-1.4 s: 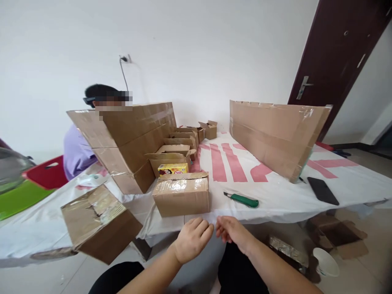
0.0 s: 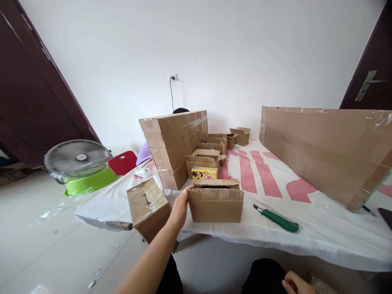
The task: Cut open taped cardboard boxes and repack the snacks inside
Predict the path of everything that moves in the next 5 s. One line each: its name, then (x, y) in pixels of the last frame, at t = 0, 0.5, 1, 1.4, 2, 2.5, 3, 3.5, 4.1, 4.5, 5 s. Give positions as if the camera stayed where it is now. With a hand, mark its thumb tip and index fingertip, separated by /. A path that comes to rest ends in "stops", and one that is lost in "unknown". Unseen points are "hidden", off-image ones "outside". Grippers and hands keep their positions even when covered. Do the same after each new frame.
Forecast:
cardboard box with torn inner flaps: (216, 202) (218, 204) (218, 205) (217, 206) (219, 206) (218, 207) (218, 207) (218, 207) (204, 185) (204, 184) (210, 174)
blue snack packet: hidden (212, 200) (212, 200) (212, 201) (213, 190) (215, 163) (225, 155) (255, 239) (211, 211) (223, 220) (223, 215)
left hand: (184, 189)/(196, 192) (203, 206)/(197, 209) (202, 205)/(197, 209) (201, 206)/(197, 209) (201, 205)/(198, 207) (206, 154)/(212, 165) (216, 157)/(207, 145) (219, 253)/(229, 237) (195, 214)/(190, 202) (206, 196)/(202, 198) (210, 190)/(208, 186)

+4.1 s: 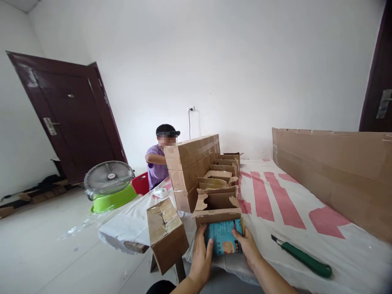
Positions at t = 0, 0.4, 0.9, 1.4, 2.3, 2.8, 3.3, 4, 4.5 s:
cardboard box with torn inner flaps: (217, 208) (217, 208) (222, 199) (223, 191) (217, 191) stops
blue snack packet: (224, 237) (237, 250) (236, 246) (237, 249) (224, 216) (214, 214) (216, 214) (211, 210) (210, 209)
left hand: (208, 240)/(203, 227) (219, 220)/(215, 223) (223, 214)/(221, 209) (227, 212)/(224, 203) (224, 218)/(226, 211) (245, 224)/(244, 211) (236, 228)/(233, 214) (214, 221)/(213, 207) (212, 277)/(213, 259)
right hand: (234, 228)/(233, 223) (249, 240)/(249, 239) (249, 242)/(248, 241) (248, 242)/(247, 242) (251, 240)/(250, 241) (251, 239)/(250, 243) (251, 241)/(250, 246) (251, 241)/(250, 245) (249, 246)/(249, 248)

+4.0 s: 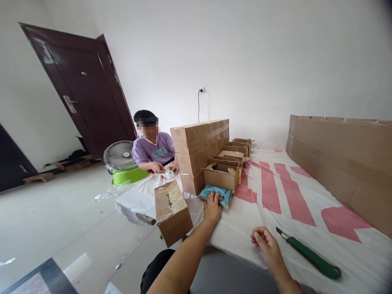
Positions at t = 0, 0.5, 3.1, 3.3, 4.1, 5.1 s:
cardboard box with crinkled tape: (172, 212) (172, 212) (242, 229) (242, 227) (235, 225) (231, 226)
green utility knife: (310, 255) (310, 255) (310, 255) (310, 255) (310, 255) (248, 204)
left hand: (218, 205)/(218, 192) (213, 256)/(215, 240) (211, 206)/(213, 217) unknown
right hand: (255, 231)/(253, 234) (253, 235)/(252, 237) (277, 232)/(269, 221) (276, 235)/(271, 222) (270, 229)/(268, 220) (255, 205)/(250, 198)

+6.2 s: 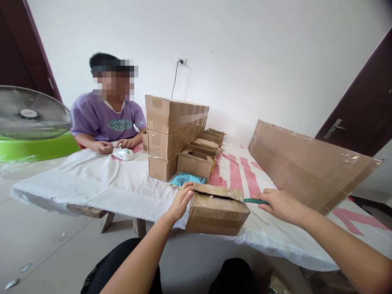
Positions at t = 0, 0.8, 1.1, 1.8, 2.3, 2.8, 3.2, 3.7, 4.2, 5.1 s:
green utility knife: (259, 202) (262, 203) (265, 203) (273, 218) (266, 214) hidden hidden hidden hidden (279, 223)
right hand: (261, 203)/(253, 199) (265, 206)/(257, 202) (268, 206)/(260, 201) (273, 218)/(270, 214) (260, 200)/(257, 196) (247, 195)/(242, 198) (249, 192)/(240, 191) (246, 195)/(241, 197) (245, 195)/(239, 198) (280, 224)/(283, 227)

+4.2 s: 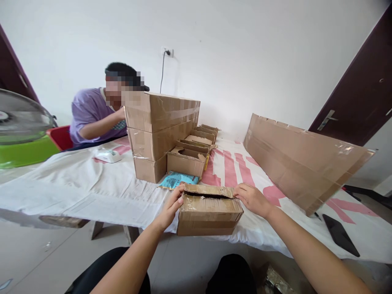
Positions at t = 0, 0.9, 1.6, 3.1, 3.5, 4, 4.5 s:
cardboard box with crinkled tape: (209, 211) (209, 211) (210, 212) (201, 211) (201, 210) (207, 212) (207, 215)
left hand: (182, 198)/(191, 189) (182, 198)/(189, 188) (182, 197)/(190, 187) (182, 198)/(190, 186) (182, 200)/(189, 183) (189, 225)/(185, 182) (192, 233)/(183, 186)
right hand: (238, 193)/(232, 197) (276, 220)/(278, 223) (278, 230)/(278, 230) (206, 209)/(207, 200) (213, 239)/(220, 231) (216, 215)/(213, 207) (208, 213)/(207, 206)

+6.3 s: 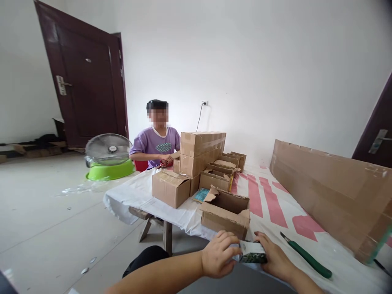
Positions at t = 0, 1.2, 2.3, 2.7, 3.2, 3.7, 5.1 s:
cardboard box with crinkled tape: (225, 212) (214, 190) (216, 186) stops
small green and white snack carton: (252, 252) (219, 228) (223, 219) (210, 199) (208, 200) (208, 200) hidden
taped cardboard box: (171, 188) (171, 188) (171, 188) (171, 188) (171, 188) (172, 189) (217, 217)
left hand: (234, 263)/(243, 251) (213, 203)/(208, 195) (219, 226)/(218, 210) (205, 205)/(206, 193) (203, 213)/(199, 198) (183, 191)/(184, 182) (217, 203)/(220, 202)
right hand: (268, 264)/(254, 243) (227, 240)/(222, 223) (229, 227)/(232, 214) (231, 224)/(232, 218) (228, 227)/(228, 227) (225, 229)/(226, 231) (228, 243)/(237, 225)

